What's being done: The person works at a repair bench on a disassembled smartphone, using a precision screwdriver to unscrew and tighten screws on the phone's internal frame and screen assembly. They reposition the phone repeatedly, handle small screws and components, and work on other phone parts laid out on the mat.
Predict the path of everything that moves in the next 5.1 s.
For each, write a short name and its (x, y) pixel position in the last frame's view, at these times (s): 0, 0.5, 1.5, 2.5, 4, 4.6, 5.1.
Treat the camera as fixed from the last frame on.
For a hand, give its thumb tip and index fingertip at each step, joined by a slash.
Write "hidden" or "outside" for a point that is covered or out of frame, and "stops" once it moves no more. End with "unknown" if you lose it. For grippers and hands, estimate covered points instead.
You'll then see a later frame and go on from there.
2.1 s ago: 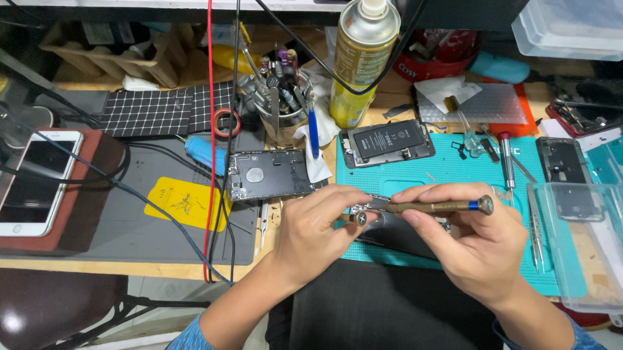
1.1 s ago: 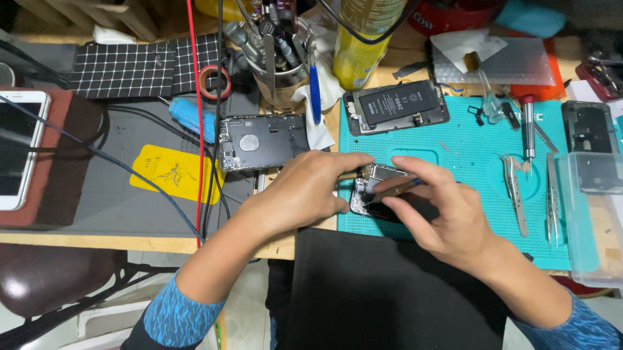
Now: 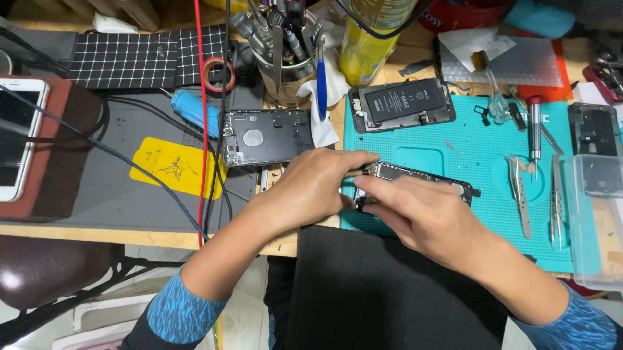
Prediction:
brass screwdriver with blue band: hidden hidden hidden (508, 154) (517, 141) (483, 143) (514, 175)
plain brass precision screwdriver: (352, 173) (350, 172) (342, 168) (381, 158) (354, 160) (374, 175) (381, 188)
left hand: (351, 204)/(375, 157) (348, 201)/(374, 157) (343, 200)/(364, 158) (399, 173)/(393, 157) (387, 178)/(383, 169) (385, 180)/(388, 170) (383, 190)/(394, 180)
right hand: (371, 212)/(361, 177) (376, 204)/(361, 174) (366, 214)/(350, 184) (498, 160)/(527, 121) (512, 142)/(532, 122) (487, 134)/(489, 133) (495, 178)/(508, 168)

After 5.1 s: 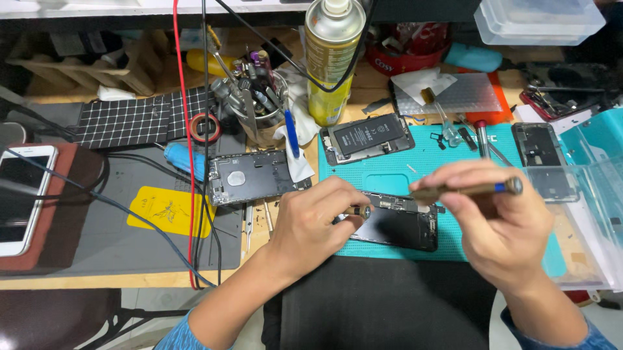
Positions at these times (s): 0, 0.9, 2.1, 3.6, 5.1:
brass screwdriver with blue band: (459, 191) (431, 210) (361, 216) hidden (347, 229)
plain brass precision screwdriver: (352, 212) (355, 215) (329, 209) (312, 188) (324, 192)
left hand: (355, 214)/(362, 204) (359, 219)/(366, 208) (332, 229)/(346, 194) (324, 199)/(326, 178) (333, 199)/(338, 184)
right hand: (446, 195)/(453, 185) (416, 214)/(421, 203) (362, 225)/(357, 191) (355, 236)/(334, 217) (355, 232)/(332, 209)

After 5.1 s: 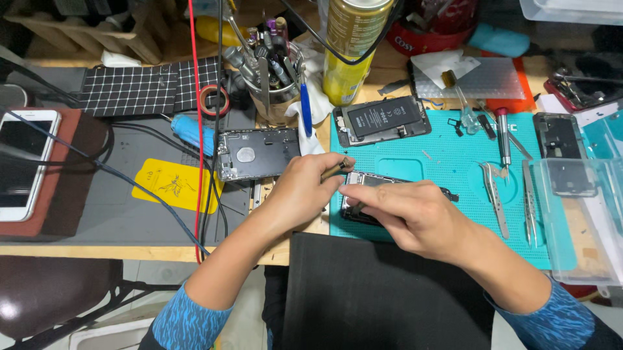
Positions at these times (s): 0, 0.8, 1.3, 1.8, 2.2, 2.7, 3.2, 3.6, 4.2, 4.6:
brass screwdriver with blue band: (358, 207) (453, 144) (557, 161) (504, 203) (503, 212) stops
plain brass precision screwdriver: (333, 171) (348, 159) (345, 146) (358, 146) (383, 147) (423, 161) (470, 150) (492, 149) (461, 153) (444, 153)
left hand: (342, 179)/(348, 164) (365, 168)/(364, 153) (374, 155)/(372, 144) (361, 149)/(373, 151) (389, 153)/(396, 146) (437, 150)/(438, 135) (385, 191)/(383, 155) (352, 229)/(367, 162) (349, 237)/(370, 163) (349, 238)/(370, 165)
right hand: (365, 211)/(344, 186) (452, 149)/(462, 123) (553, 160)/(564, 150) (504, 210)/(504, 193) (524, 186)/(519, 177) (426, 181)/(430, 167) (457, 160)/(458, 155) (476, 158)/(479, 148) (446, 162)/(448, 152) (429, 162)/(432, 153)

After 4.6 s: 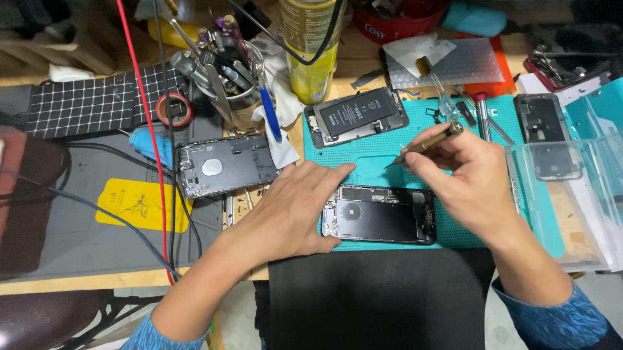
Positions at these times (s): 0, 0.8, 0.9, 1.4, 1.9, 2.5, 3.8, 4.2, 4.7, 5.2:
opened black phone chassis with logic board: (380, 215) (402, 181) (394, 185) (375, 207) (373, 207) (370, 213) stops
plain brass precision screwdriver: (426, 146) (511, 120) (513, 120) (506, 128) (453, 184) (456, 167) (360, 178) (360, 159) (357, 166) (352, 173)
small black phone component: hidden hidden hidden (437, 192) (435, 193) (431, 175) (321, 189) (326, 179) (321, 175) (322, 185)
left hand: (334, 244)/(349, 165) (362, 174)/(344, 128) (359, 187)/(347, 131) (326, 226)/(343, 157) (324, 228)/(343, 153) (299, 188)/(310, 163) (316, 183)/(322, 172) (322, 181)/(323, 171) (317, 176)/(317, 171) (318, 185)/(320, 182)
right hand: (411, 157)/(413, 146) (486, 125)/(496, 111) (486, 126)/(496, 112) (489, 137)/(492, 132) (439, 198)/(440, 183) (439, 183)/(443, 164) (339, 192)/(339, 187) (338, 167)/(340, 171) (334, 178)/(334, 168) (331, 188)/(334, 178)

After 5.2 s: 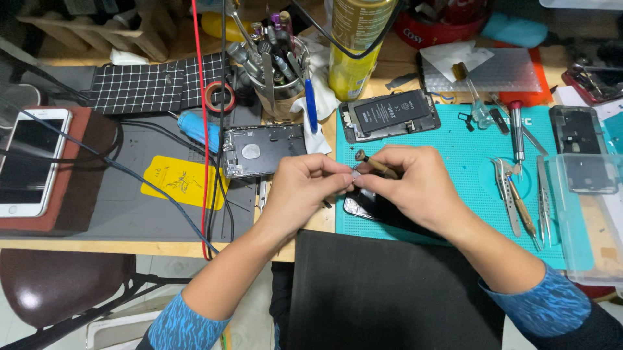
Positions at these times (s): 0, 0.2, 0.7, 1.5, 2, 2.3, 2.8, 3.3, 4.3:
opened black phone chassis with logic board: (397, 211) (397, 211) (402, 201) (403, 200) (404, 201) (404, 201) (404, 200) (404, 200) (402, 205)
plain brass precision screwdriver: (382, 168) (380, 170) (368, 188) (364, 187) (364, 186) (364, 188) (365, 189) (362, 192) (393, 147)
left hand: (348, 177)/(349, 175) (350, 190)/(350, 186) (339, 199)/(335, 192) (332, 206)/(337, 203) (335, 215)/(343, 208) stops
right hand: (360, 181)/(363, 172) (361, 185)/(359, 183) (355, 202)/(364, 202) (354, 200)/(362, 198) (353, 200)/(361, 196) (354, 200)/(360, 198) (353, 200)/(358, 198) (353, 203)/(355, 198) (383, 155)/(378, 171)

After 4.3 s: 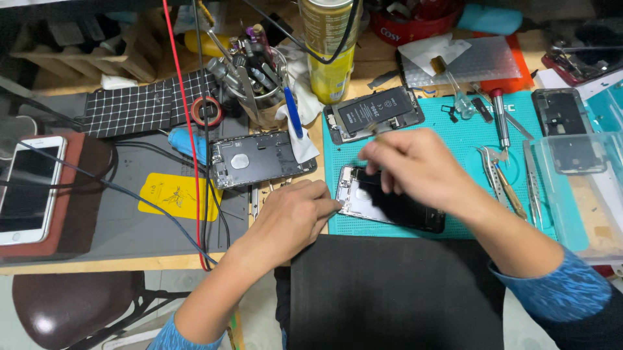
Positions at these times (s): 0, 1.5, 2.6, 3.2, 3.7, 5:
opened black phone chassis with logic board: (391, 199) (394, 213) (403, 193) stops
plain brass precision screwdriver: (379, 144) (416, 147) (457, 136) (448, 154) (445, 154) (444, 161)
left hand: (328, 215)/(337, 207) (349, 244)/(364, 179) (380, 220)/(378, 159) (376, 191)/(367, 175) (377, 196)/(373, 185) (373, 195)/(370, 189)
right hand: (369, 152)/(366, 168) (407, 151)/(404, 148) (448, 139)/(443, 131) (442, 155)/(438, 147) (437, 156)/(432, 150) (433, 166)/(433, 156)

